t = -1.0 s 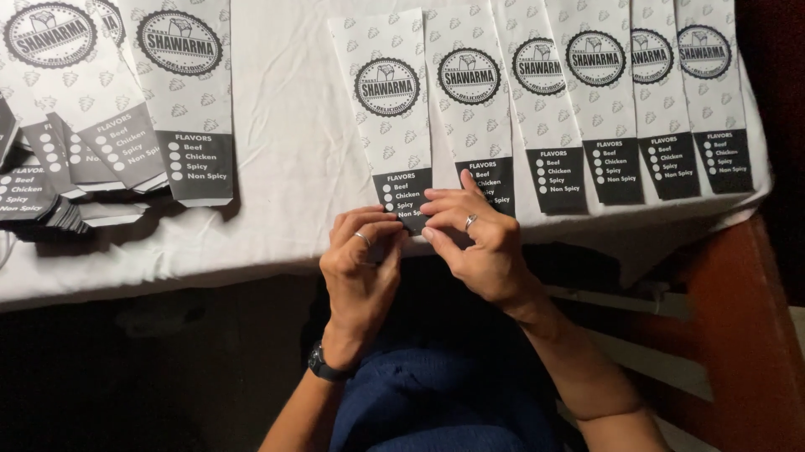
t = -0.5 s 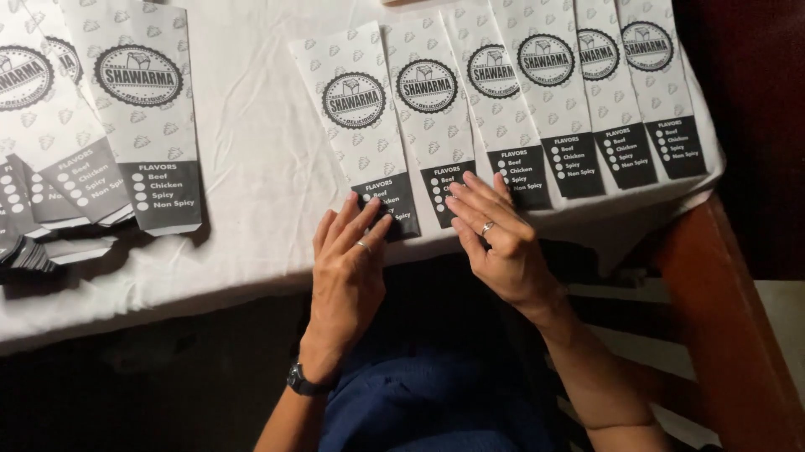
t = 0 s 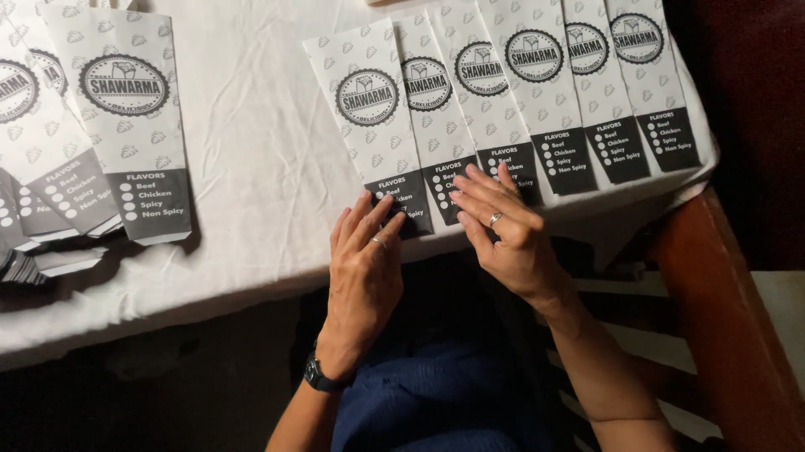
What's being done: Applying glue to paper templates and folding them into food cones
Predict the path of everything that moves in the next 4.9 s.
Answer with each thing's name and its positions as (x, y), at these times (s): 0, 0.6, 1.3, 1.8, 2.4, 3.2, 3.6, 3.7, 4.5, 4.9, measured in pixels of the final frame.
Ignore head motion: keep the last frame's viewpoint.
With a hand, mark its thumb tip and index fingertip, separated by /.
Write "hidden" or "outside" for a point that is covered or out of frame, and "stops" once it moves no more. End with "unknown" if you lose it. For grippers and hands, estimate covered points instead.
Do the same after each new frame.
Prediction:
white and black shawarma paper template: (136, 123) (136, 123) (287, 141) (304, 143) stops
white and black shawarma paper template: (35, 132) (35, 132) (35, 132) (35, 132) (35, 132) (35, 132) (13, 131) (1, 132) (241, 168) (242, 169)
white and black shawarma paper template: hidden hidden hidden hidden hidden hidden (58, 117) (58, 117) (117, 159) (133, 136)
left hand: (395, 237)/(405, 217) (288, 219)/(257, 194) (372, 253)/(330, 212) (352, 249)/(337, 228) (335, 241)/(333, 240) (217, 207)/(180, 187) (26, 184)/(28, 176) (48, 173)/(37, 182) (195, 193)/(156, 173) (68, 132)/(77, 127)
right hand: (457, 211)/(449, 192) (457, 221)/(459, 196) (381, 240)/(375, 212) (366, 248)/(361, 223) (351, 239)/(359, 238) (361, 236)/(351, 233) (367, 234)/(353, 234) (368, 234)/(352, 234) (359, 238)/(330, 239) (311, 273)/(279, 249)

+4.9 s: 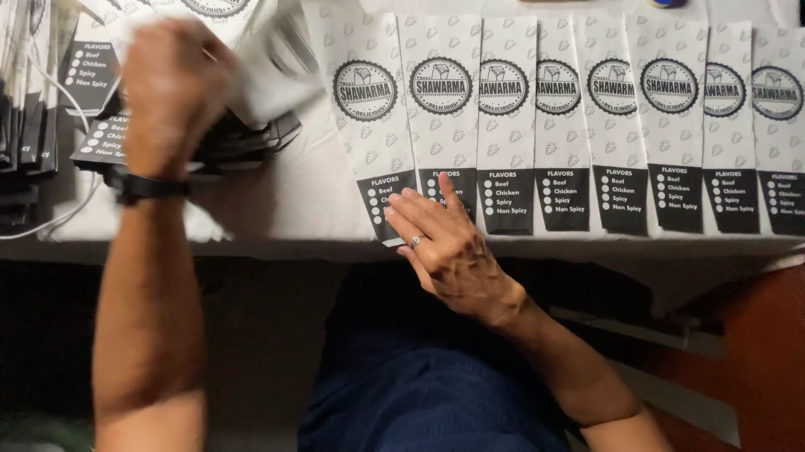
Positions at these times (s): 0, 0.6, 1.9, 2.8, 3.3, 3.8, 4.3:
white and black shawarma paper template: (374, 128) (382, 127) (391, 122) stops
white and black shawarma paper template: (262, 73) (323, 121) (328, 121) (323, 118) (325, 120) (326, 118) (334, 116)
left hand: (210, 55)/(217, 52) (310, 138)/(290, 117) (391, 237)/(389, 224) (358, 228)/(351, 213) (326, 237)/(324, 220) (315, 222)/(318, 219) (311, 218)/(318, 201)
right hand: (401, 244)/(385, 213) (373, 242)/(383, 198) (393, 236)/(397, 226) (409, 219)/(401, 217) (333, 239)/(338, 228) (337, 225)/(345, 226) (460, 97)/(463, 83)

